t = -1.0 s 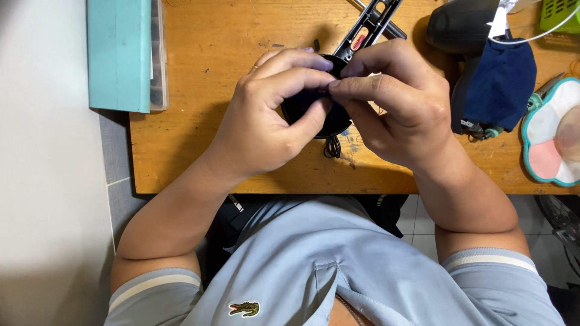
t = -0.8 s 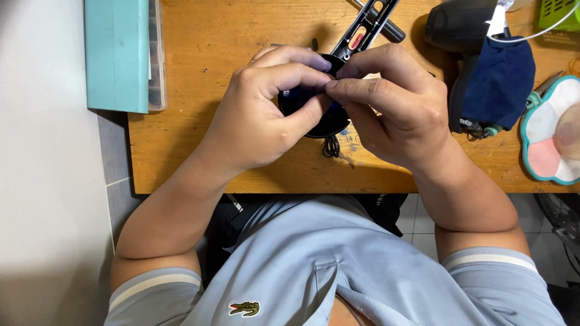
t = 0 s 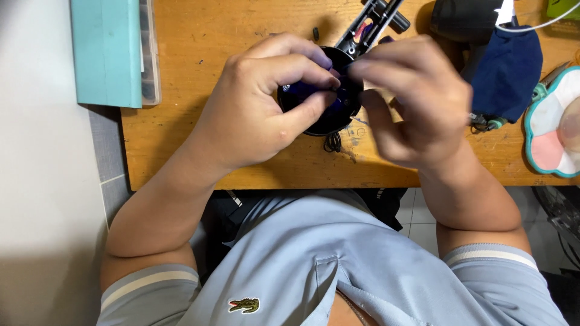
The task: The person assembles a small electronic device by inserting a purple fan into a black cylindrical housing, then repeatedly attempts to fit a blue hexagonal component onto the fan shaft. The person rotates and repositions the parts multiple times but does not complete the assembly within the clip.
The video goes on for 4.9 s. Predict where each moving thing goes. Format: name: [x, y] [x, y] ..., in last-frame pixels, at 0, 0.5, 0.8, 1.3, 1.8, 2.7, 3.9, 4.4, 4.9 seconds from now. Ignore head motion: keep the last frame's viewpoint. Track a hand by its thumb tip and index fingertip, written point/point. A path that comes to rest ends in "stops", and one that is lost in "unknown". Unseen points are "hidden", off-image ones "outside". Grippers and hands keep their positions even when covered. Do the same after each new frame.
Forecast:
blue hexagonal metal block: hidden [414, 105] [466, 83] [378, 83] [398, 84] [450, 64] [442, 61] [463, 83] [449, 61]
right hand: [372, 81]/[362, 70] [407, 123]/[431, 97] [449, 105]/[464, 72] [375, 109]/[389, 49] [391, 115]/[412, 53] [427, 101]/[462, 23] [424, 103]/[467, 16] [416, 118]/[455, 39] [432, 82]/[457, 31]

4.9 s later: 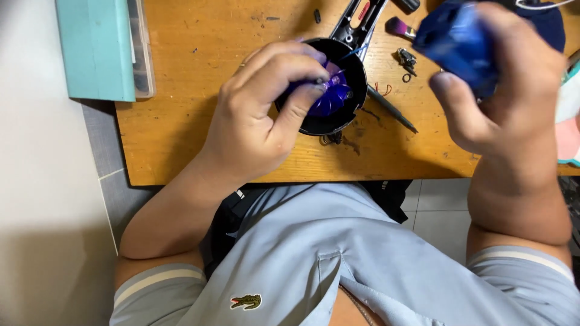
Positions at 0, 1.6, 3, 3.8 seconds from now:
black hair dryer housing with purple fan: [322, 87] [311, 94] [306, 99] [271, 28]
blue hexagonal metal block: [459, 47] [431, 77] stops
small metal bit: [320, 81] [220, 57] [223, 57] hidden
left hand: [315, 83]/[320, 75] [207, 49]/[209, 34] unknown
right hand: [440, 72]/[469, 13] [318, 131]/[348, 52] [309, 131]/[347, 58] [327, 86]/[344, 23]

